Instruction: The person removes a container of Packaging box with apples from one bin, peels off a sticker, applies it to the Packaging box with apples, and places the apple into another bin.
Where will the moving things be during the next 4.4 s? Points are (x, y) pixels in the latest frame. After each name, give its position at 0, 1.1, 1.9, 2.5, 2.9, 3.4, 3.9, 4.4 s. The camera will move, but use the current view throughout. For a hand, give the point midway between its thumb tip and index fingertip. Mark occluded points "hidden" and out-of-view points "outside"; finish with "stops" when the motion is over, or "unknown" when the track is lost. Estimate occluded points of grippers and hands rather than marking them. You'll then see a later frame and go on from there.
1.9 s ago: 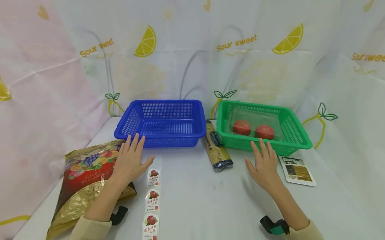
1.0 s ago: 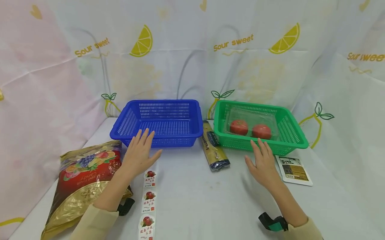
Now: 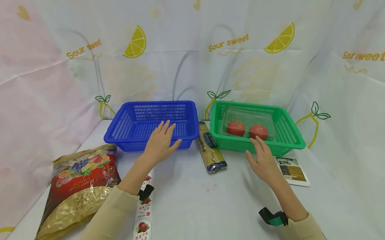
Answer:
left hand: (174, 132) (203, 127) (225, 126) (229, 124) (231, 123) (229, 125) (228, 121) (227, 121)
right hand: (246, 146) (255, 132) (264, 127) (268, 124) (270, 125) (269, 128) stops

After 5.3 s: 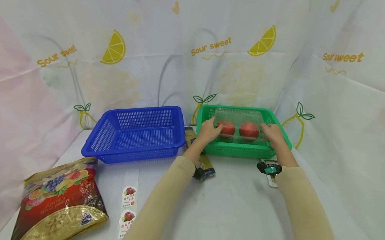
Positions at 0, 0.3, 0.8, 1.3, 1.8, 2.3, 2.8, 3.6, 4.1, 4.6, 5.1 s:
clear plastic box with red apples: (239, 125) (239, 125) (239, 121) (238, 119) (233, 118) (223, 120) (213, 127) (193, 141) (185, 154) (182, 169) (179, 186)
left hand: (215, 120) (214, 117) (213, 114) (211, 110) (205, 109) (194, 113) (181, 120) (160, 141) (151, 158) (146, 178) (144, 195)
right hand: (259, 125) (261, 123) (261, 119) (262, 117) (258, 115) (249, 117) (239, 122) (224, 137) (219, 148) (216, 164) (212, 180)

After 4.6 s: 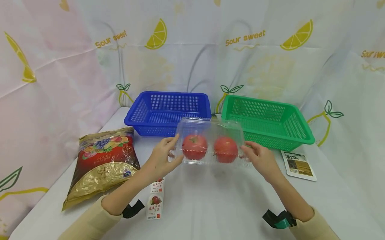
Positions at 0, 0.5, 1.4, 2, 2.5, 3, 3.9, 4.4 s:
clear plastic box with red apples: (210, 143) (206, 157) (205, 170) stops
white strip of fruit labels: (158, 184) (158, 184) (158, 184) (158, 184) (158, 184) (158, 184) (166, 173) (161, 173)
left hand: (178, 146) (174, 161) (171, 176) (170, 178) (160, 174) (156, 165) stops
right hand: (240, 145) (235, 160) (234, 173) (236, 175) (243, 164) (234, 152) (187, 158) (184, 161)

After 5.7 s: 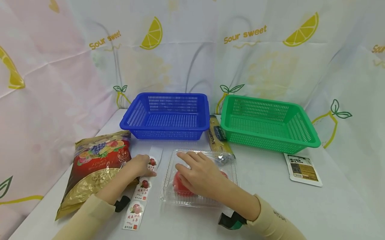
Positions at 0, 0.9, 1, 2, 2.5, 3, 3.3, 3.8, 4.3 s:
white strip of fruit labels: (144, 187) (150, 175) (153, 178) (164, 177) (166, 175) (169, 171) (166, 172) (160, 165) (151, 180)
apple picture sticker: (152, 164) (162, 156) (167, 156) (179, 157) (182, 159) (182, 158) (182, 157) (182, 157) hidden
left hand: (148, 172) (161, 159) (164, 162) (176, 164) (177, 167) (173, 170) (170, 169) (162, 163) (156, 163)
right hand: (174, 172) (174, 170) (173, 169) (177, 160) (180, 163) (184, 165) (187, 167) stops

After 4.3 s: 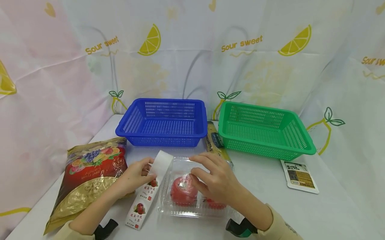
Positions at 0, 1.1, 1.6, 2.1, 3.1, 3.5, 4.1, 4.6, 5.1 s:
white strip of fruit labels: (149, 189) (143, 193) (145, 191) (147, 192) (138, 207) stops
apple picture sticker: hidden hidden hidden hidden (197, 162) (198, 161) (200, 163) (199, 171) (200, 176)
left hand: (153, 171) (142, 174) (139, 182) (139, 184) (180, 168) (189, 161) (192, 156) (191, 165) (192, 169)
right hand: (189, 175) (192, 173) (193, 172) (197, 171) (202, 165) (203, 165) (203, 171) (203, 180) (202, 184)

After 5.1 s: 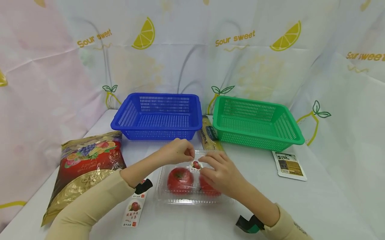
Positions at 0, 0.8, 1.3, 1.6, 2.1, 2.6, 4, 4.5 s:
left hand: (189, 161) (188, 161) (187, 161) (187, 161) (188, 161) (186, 163) (189, 183) (188, 183)
right hand: (198, 174) (196, 174) (196, 175) (196, 176) (196, 176) (196, 178) (191, 177) (193, 181)

